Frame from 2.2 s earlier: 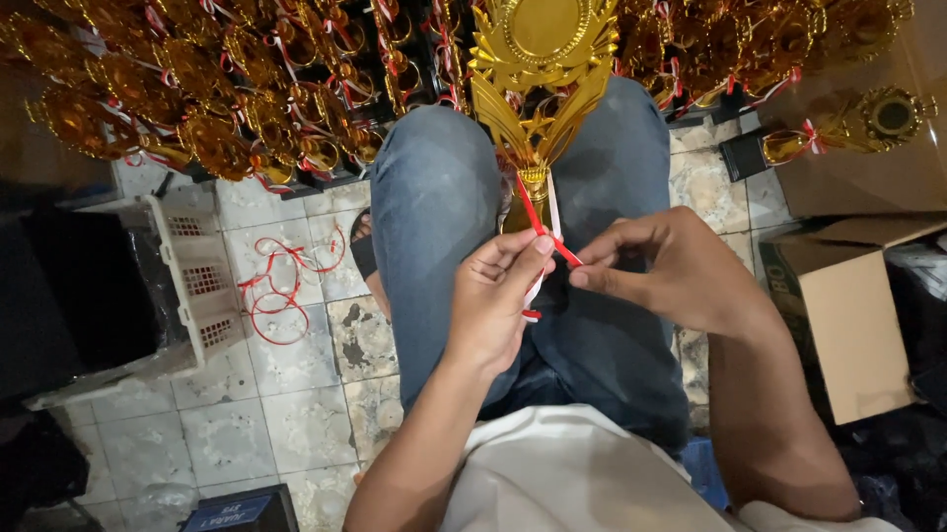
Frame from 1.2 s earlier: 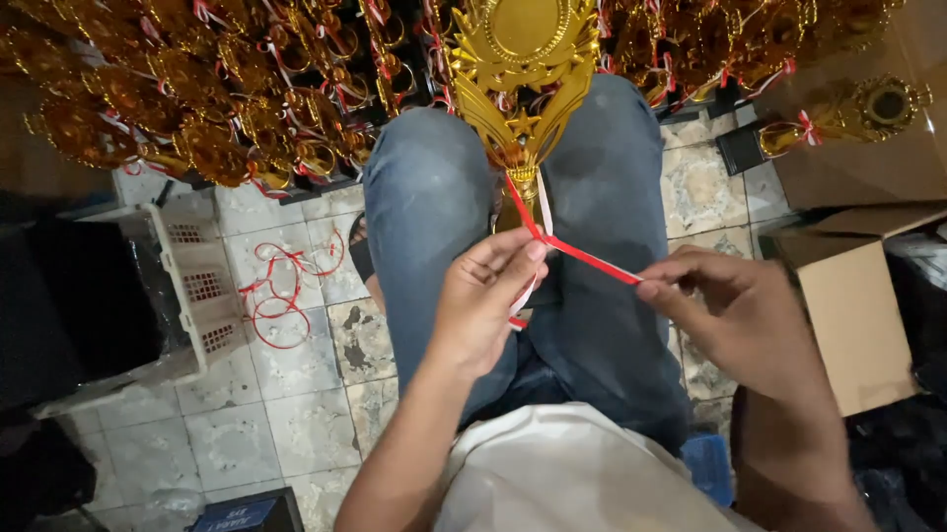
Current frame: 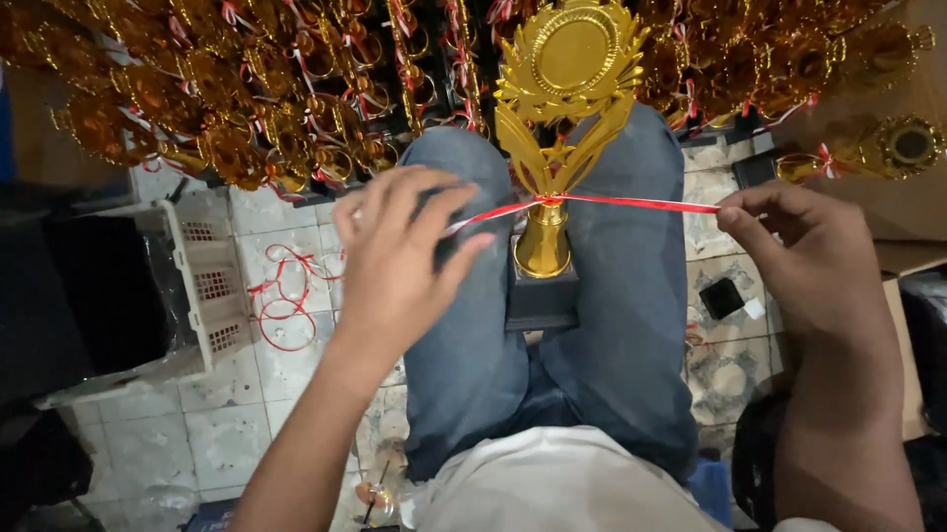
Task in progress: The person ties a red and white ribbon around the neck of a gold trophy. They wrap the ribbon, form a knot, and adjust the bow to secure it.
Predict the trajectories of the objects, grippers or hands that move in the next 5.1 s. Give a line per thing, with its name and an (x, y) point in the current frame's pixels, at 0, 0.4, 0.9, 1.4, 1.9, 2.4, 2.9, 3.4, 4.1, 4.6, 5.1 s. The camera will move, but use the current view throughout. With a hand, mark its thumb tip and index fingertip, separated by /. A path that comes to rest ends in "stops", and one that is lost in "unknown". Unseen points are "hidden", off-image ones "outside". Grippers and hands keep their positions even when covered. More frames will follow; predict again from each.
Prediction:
left hand: (491, 238)/(473, 192) (531, 219)/(533, 226) (518, 229)/(507, 207) (510, 198)/(522, 219) (498, 185)/(496, 220) (529, 207)/(520, 204) (520, 208)/(520, 215) (523, 209)/(523, 216) (521, 205)/(514, 212) (518, 222)/(519, 218) (444, 282)/(452, 292)
right hand: (723, 211)/(722, 214) (733, 211)/(733, 207) (752, 191)/(755, 190) (745, 192)/(747, 194) (749, 196)/(750, 198) (753, 206)/(755, 203) (703, 188)/(701, 179) (572, 198)/(574, 187) (589, 189)/(591, 203) (602, 192)/(594, 197) (676, 226)/(667, 241)

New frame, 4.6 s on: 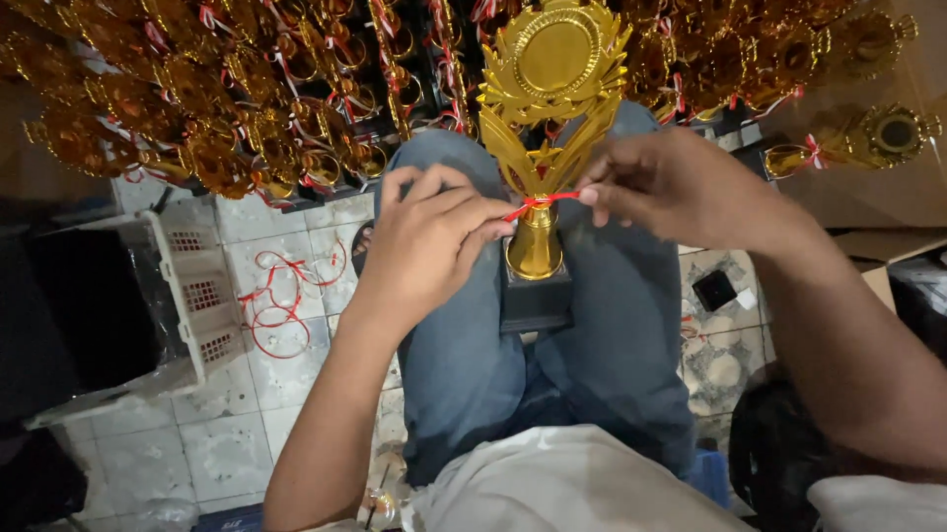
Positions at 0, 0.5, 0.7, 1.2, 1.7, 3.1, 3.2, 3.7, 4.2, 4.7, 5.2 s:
left hand: (508, 226)/(509, 222) (434, 290)/(443, 298) (414, 313)/(434, 324) (428, 329)/(436, 346) (397, 304)/(411, 311) (509, 236)/(506, 207) (513, 232)/(513, 216) (497, 217)/(506, 206) (489, 225)/(521, 211) (512, 239)/(538, 235) (495, 227)/(519, 225)
right hand: (591, 193)/(583, 198) (667, 225)/(658, 239) (691, 254)/(685, 278) (700, 275)/(692, 308) (707, 246)/(699, 271) (575, 197)/(572, 190) (572, 202)/(567, 195) (578, 202)/(575, 202) (571, 208)/(569, 203) (554, 211)/(541, 201) (556, 209)/(549, 209)

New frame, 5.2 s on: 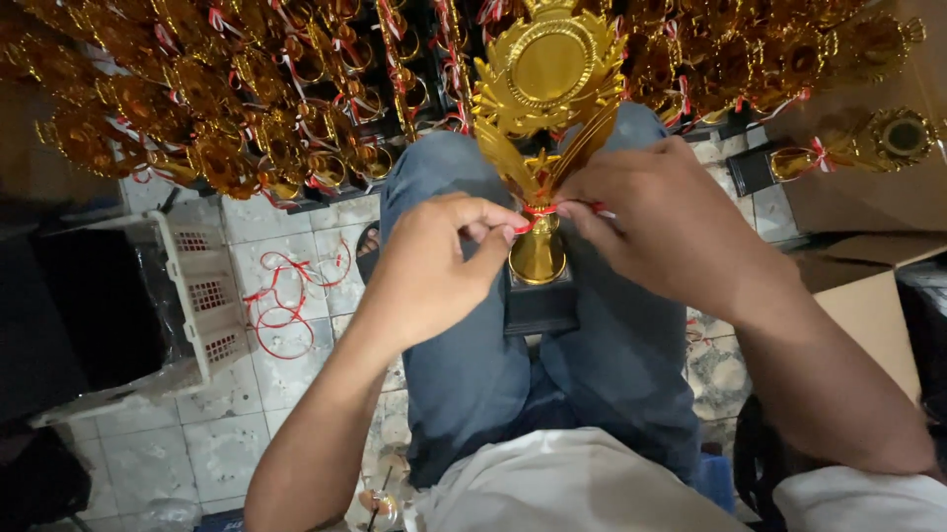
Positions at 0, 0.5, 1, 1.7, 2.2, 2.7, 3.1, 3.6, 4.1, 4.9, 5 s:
red and white ribbon: (540, 211) (545, 204) (546, 204) (550, 208) (547, 210) (552, 216) (547, 201) (548, 204) (548, 205) (575, 216) (575, 216)
gold trophy with black base: (542, 173) (542, 173) (542, 173) (555, 179) (552, 187) (557, 188) (550, 169) stops
left hand: (503, 230)/(527, 228) (490, 223)/(513, 223) (488, 229)/(500, 235) (510, 364)/(512, 350) (528, 379)/(533, 356) (401, 313)/(421, 300) (370, 256)/(402, 240) (462, 230)/(462, 191) (511, 224)/(524, 219) (475, 223)/(560, 208) (478, 224)/(565, 202)
right hand: (565, 212)/(557, 211) (586, 201)/(591, 203) (600, 209)/(591, 208) (600, 322)/(603, 318) (579, 360)/(577, 341) (685, 238)/(680, 242) (687, 186)/(681, 186) (622, 199)/(606, 175) (589, 209)/(582, 202) (621, 241)/(609, 239) (624, 244)/(607, 244)

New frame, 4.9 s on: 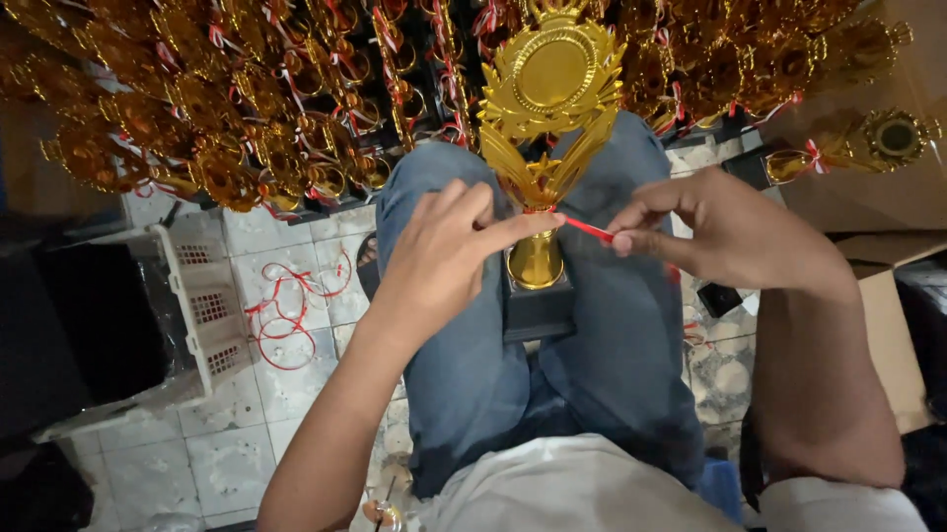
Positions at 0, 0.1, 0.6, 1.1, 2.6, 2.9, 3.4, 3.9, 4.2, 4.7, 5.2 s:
red and white ribbon: (570, 222) (570, 221) (569, 223) (569, 221) (534, 209) (541, 233) (553, 215) (553, 211) (539, 210) stops
left hand: (472, 230)/(554, 214) (474, 231)/(559, 208) (482, 225)/(558, 205) (492, 235)/(549, 216) (485, 279)/(489, 268) (537, 247)/(546, 242) (553, 218)/(538, 204) (549, 217)/(526, 189) (433, 236)/(454, 213) (422, 267)/(442, 261) (514, 234)/(501, 200)
right hand: (616, 245)/(604, 243) (618, 248)/(602, 248) (620, 262)/(606, 266) (572, 212)/(556, 207) (555, 214)/(581, 182) (546, 224)/(554, 198) (546, 231)/(565, 200) (557, 226)/(586, 193) (642, 223)/(646, 189) (647, 202)/(624, 191) (571, 209)/(564, 205)

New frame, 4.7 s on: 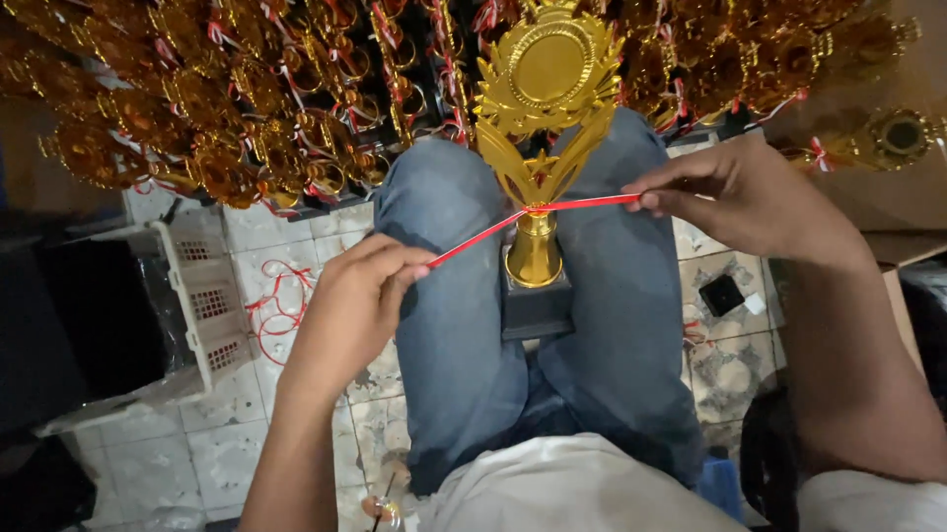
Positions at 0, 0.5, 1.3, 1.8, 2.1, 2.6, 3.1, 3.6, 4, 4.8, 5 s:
red and white ribbon: (539, 208) (540, 206) (545, 206) (540, 207) (549, 206) (564, 209) (559, 213) (542, 205) (561, 206) stops
left hand: (420, 265)/(439, 260) (511, 232)/(499, 198) (530, 228)/(534, 226) (502, 220)/(509, 198) (489, 223)/(527, 206) (477, 229)/(553, 209) (501, 220)/(548, 209) (510, 239)/(527, 218) (487, 229)/(548, 202) (485, 214)/(556, 196) (493, 210)/(558, 197)
right hand: (647, 201)/(624, 190) (569, 208)/(563, 204) (568, 210)/(568, 208) (587, 215)/(571, 209) (585, 220)/(575, 211) (606, 229)/(589, 236) (570, 231)/(560, 221) (547, 209)/(541, 198) (597, 225)/(591, 215) (623, 209)/(607, 206) (616, 215)/(598, 203)

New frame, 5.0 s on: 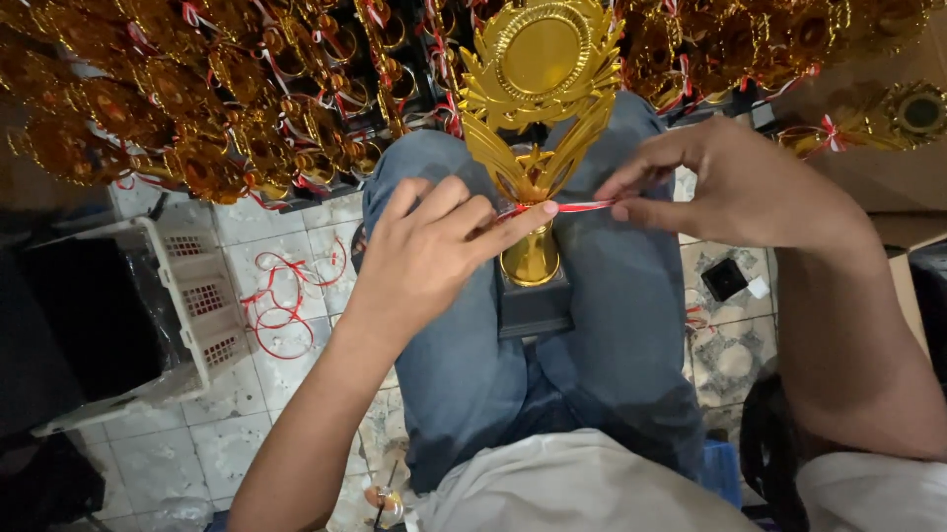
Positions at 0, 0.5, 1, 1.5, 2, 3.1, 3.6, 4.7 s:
left hand: (484, 212)/(552, 198) (481, 207)/(550, 199) (486, 207)/(550, 198) (487, 211)/(535, 195) stops
right hand: (614, 215)/(595, 201) (566, 220)/(557, 211) (580, 214)/(581, 214) (559, 238)/(568, 237) (578, 219)/(577, 233) (584, 216)/(591, 213) (586, 219)/(586, 211) (557, 216)/(558, 206)

